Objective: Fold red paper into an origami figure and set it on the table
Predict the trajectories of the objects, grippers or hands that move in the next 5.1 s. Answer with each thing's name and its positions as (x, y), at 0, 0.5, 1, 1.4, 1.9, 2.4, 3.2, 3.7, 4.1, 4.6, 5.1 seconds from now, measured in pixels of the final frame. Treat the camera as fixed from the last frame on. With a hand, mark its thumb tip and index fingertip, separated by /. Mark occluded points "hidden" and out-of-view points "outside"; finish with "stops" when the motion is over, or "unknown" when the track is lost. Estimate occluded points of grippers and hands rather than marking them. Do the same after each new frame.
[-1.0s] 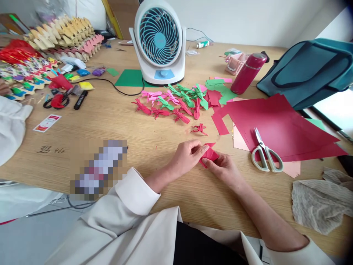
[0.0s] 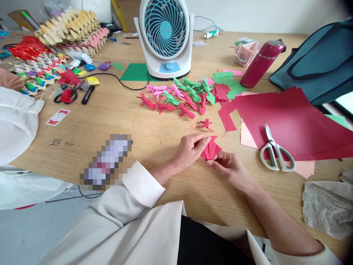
small folded red origami paper: (211, 149) (214, 146) (213, 148) (213, 148) (211, 149) (209, 154) (208, 151) (205, 158) (205, 161) (205, 156) (205, 156)
left hand: (211, 138)/(197, 148) (211, 138)/(198, 148) (211, 139)/(200, 148) (212, 140)/(195, 148) (216, 141)/(208, 145) (220, 146)/(209, 146) (209, 145)/(208, 143) (204, 153)/(205, 153) (204, 158)/(206, 161) (199, 165)/(209, 161) (202, 165)/(211, 160)
right hand: (206, 164)/(210, 166) (207, 160)/(213, 164) (204, 164)/(210, 166) (205, 163)/(211, 166) (205, 161)/(212, 166) (216, 154)/(214, 147) (215, 150)/(217, 150) (214, 160)/(214, 162) (212, 159)/(210, 161) (217, 172)/(208, 165) (215, 170)/(211, 169)

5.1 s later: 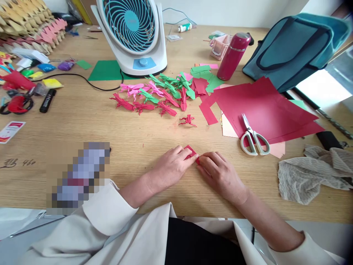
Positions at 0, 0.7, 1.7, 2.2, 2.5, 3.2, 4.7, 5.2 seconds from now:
left hand: (188, 162)/(197, 156) (193, 158)/(194, 159) (191, 152)/(191, 156) (193, 154)/(191, 156) (193, 153)/(190, 157) (190, 154)/(189, 156) (186, 166)/(195, 158) (186, 164)/(195, 157)
right hand: (201, 165)/(198, 165) (201, 159)/(197, 162) (202, 157)/(203, 161) (201, 155)/(200, 158) (205, 166)/(198, 162) (202, 166)/(195, 160) (205, 169)/(198, 161) (206, 167)/(200, 158)

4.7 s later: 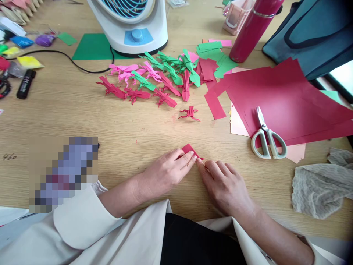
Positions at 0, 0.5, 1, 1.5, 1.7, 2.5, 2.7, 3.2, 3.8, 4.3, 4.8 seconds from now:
small folded red origami paper: (190, 152) (191, 153) (192, 154) (190, 168) (189, 172) (184, 181) (195, 163) (193, 152) (198, 152) (199, 149) (197, 152)
left hand: (184, 168)/(196, 160) (185, 167)/(196, 159) (186, 166)/(196, 160) (193, 160)/(194, 159) (193, 164)/(194, 164) (198, 172)/(195, 174) (203, 152)/(198, 153) (195, 135)/(190, 138) (200, 141)/(195, 143) (197, 142)/(198, 141) (201, 145)/(200, 143)
right hand: (206, 173)/(199, 162) (208, 171)/(202, 159) (207, 173)/(201, 168) (215, 165)/(207, 162) (216, 163)/(207, 160) (215, 158)/(208, 159) (208, 158)/(203, 153) (190, 148)/(187, 147) (195, 147)/(196, 152) (200, 145)/(199, 151) (198, 146)/(196, 152)

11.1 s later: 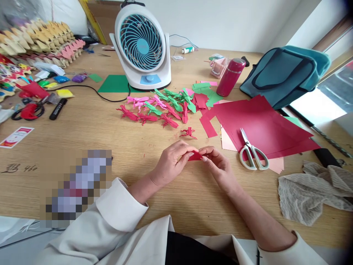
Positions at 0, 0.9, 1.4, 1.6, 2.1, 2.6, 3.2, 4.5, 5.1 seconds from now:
small folded red origami paper: (195, 156) (194, 161) (194, 163) (194, 165) (194, 166) (194, 166) (194, 168) (190, 170) (190, 168)
left hand: (192, 153)/(199, 153) (193, 157)/(197, 161) (186, 159)/(194, 165) (187, 160)/(194, 165) (189, 160)/(194, 166) (190, 161)/(195, 166) (192, 162)/(198, 166) (190, 160)/(195, 163) (197, 167)/(198, 159)
right hand: (203, 157)/(199, 155) (201, 161)/(199, 165) (197, 166)/(199, 169) (197, 167)/(198, 169) (195, 169)/(198, 171) (195, 169)/(198, 171) (195, 169)/(199, 172) (201, 165)/(196, 166) (203, 162)/(197, 162)

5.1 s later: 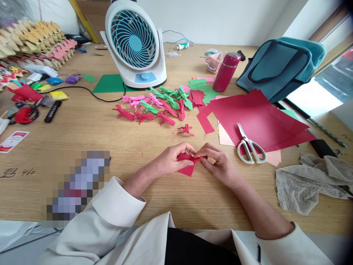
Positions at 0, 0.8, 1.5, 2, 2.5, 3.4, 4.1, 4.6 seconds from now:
small folded red origami paper: (188, 164) (192, 158) stops
left hand: (194, 163)/(195, 156) (193, 152)/(189, 148) (189, 151)/(187, 154) (190, 152)/(188, 157) (190, 150)/(185, 156) (189, 152)/(188, 154) (195, 157)/(191, 157) (194, 155)/(191, 156)
right hand: (200, 158)/(194, 159) (194, 158)/(195, 153) (192, 157)/(194, 154) (191, 158)/(193, 160) (191, 157)/(197, 162) (193, 156)/(198, 162) (192, 157)/(194, 162) (191, 159)/(192, 161)

